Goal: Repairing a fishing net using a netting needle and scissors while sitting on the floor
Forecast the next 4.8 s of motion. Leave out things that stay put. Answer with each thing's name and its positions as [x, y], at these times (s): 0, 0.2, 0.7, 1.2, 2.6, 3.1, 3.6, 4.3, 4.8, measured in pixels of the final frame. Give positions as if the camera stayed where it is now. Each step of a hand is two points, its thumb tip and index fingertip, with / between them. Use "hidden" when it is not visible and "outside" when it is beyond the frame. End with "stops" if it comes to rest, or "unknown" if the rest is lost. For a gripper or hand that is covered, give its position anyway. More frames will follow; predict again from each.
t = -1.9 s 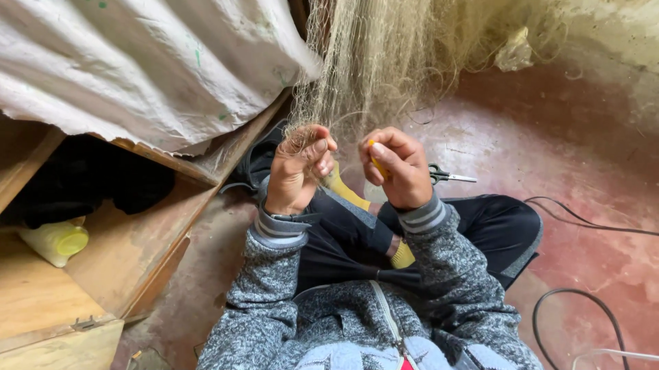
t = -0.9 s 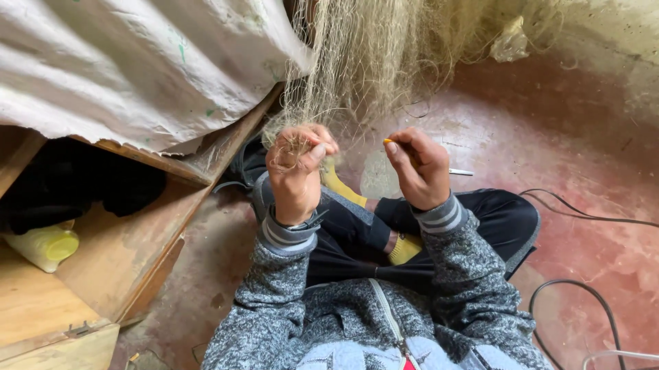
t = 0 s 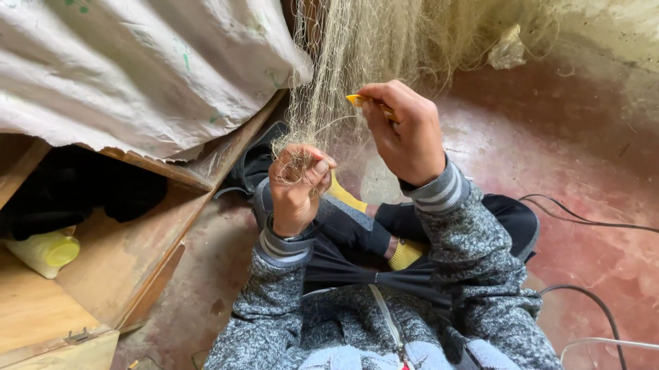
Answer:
yellow netting needle: [371, 105] [367, 104] [388, 155] [361, 187] [431, 167] [432, 161] [425, 158] [407, 153] [400, 154]
pale mesh fishing net: [358, 60] [357, 56] [348, 68] [353, 69] [390, 52] [379, 58] [374, 56] stops
left hand: [324, 163]/[321, 159] [325, 166]/[322, 160] [318, 167]/[313, 162] [323, 163]/[319, 161] [354, 115]/[359, 105] [345, 119]/[355, 121] [334, 114]/[344, 115] [338, 117]/[331, 115] [341, 109]/[347, 102]
right hand: [368, 101]/[360, 95] [361, 102]/[353, 93] [350, 158]/[358, 141] [333, 173]/[335, 168] [411, 140]/[407, 136] [397, 147]/[390, 144] [394, 142]/[387, 140] [385, 132]/[377, 131] [376, 130]/[371, 131]

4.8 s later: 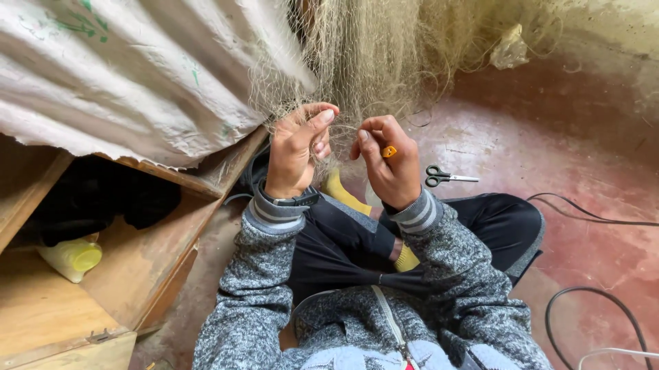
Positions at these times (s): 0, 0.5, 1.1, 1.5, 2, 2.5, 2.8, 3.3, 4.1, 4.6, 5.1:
yellow netting needle: [388, 152] [385, 154] [376, 155] [372, 156] [392, 149] [367, 120] [354, 104] [327, 106] [352, 120] [366, 129] [347, 122]
pale mesh fishing net: [356, 60] [358, 60] [354, 59] [358, 57] [354, 55] [355, 52] [353, 48] [347, 45] [364, 54] [372, 46] [366, 46]
left hand: [330, 111]/[337, 105] [323, 112]/[336, 106] [328, 112]/[334, 110] [328, 113]/[335, 111] [324, 114]/[328, 112] [312, 111]/[322, 116] [311, 114]/[321, 119] [310, 119]/[318, 124] [319, 112]/[323, 115] [332, 116]/[340, 121] [333, 117]/[337, 121]
right hand: [364, 130]/[359, 131] [361, 131]/[356, 130] [353, 132]/[349, 131] [353, 133]/[348, 133] [361, 132]/[358, 113] [366, 115]/[357, 106] [347, 106]/[342, 101] [331, 102]/[324, 94] [282, 348]/[250, 352] [362, 122]/[358, 116] [354, 120]/[348, 89]

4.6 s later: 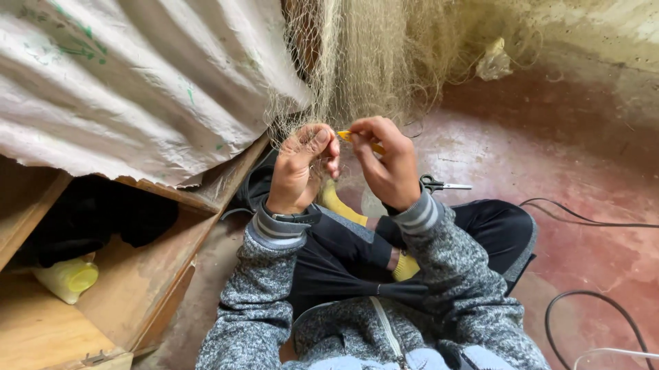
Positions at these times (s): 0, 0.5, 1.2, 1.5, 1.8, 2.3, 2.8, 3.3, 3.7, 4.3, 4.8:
yellow netting needle: [358, 141] [340, 135] [435, 188] [372, 195] [361, 229] [352, 255] [353, 253] [358, 246] [362, 244] [385, 267] [389, 273]
left hand: [325, 129]/[333, 134] [326, 130]/[330, 134] [325, 128]/[331, 132] [326, 126]/[331, 129] [327, 125]/[331, 126] [332, 122]/[333, 124] [323, 125]/[332, 126] [319, 113]/[331, 102] [322, 111]/[330, 104] [317, 110]/[321, 116] [316, 113]/[319, 117]
right hand: [354, 134]/[351, 129] [347, 133]/[340, 104] [433, 190]/[421, 180] [355, 197]/[348, 188] [346, 230]/[338, 226] [344, 254]/[333, 252] [346, 253]/[334, 250] [351, 247]/[339, 244] [356, 245]/[343, 242] [376, 262]/[361, 260] [373, 265]/[361, 264]

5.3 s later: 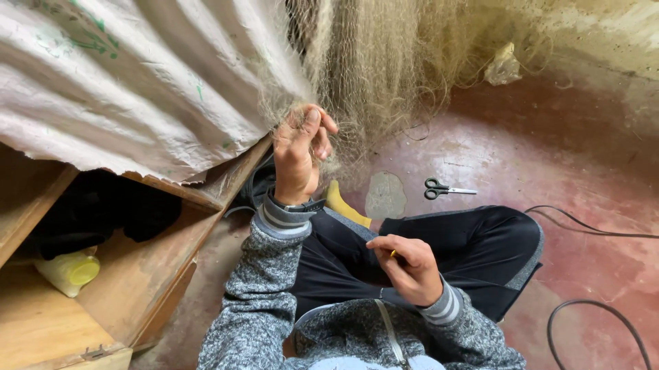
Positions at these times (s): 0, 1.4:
left hand: [316, 113]/[321, 118] [307, 125]/[290, 142]

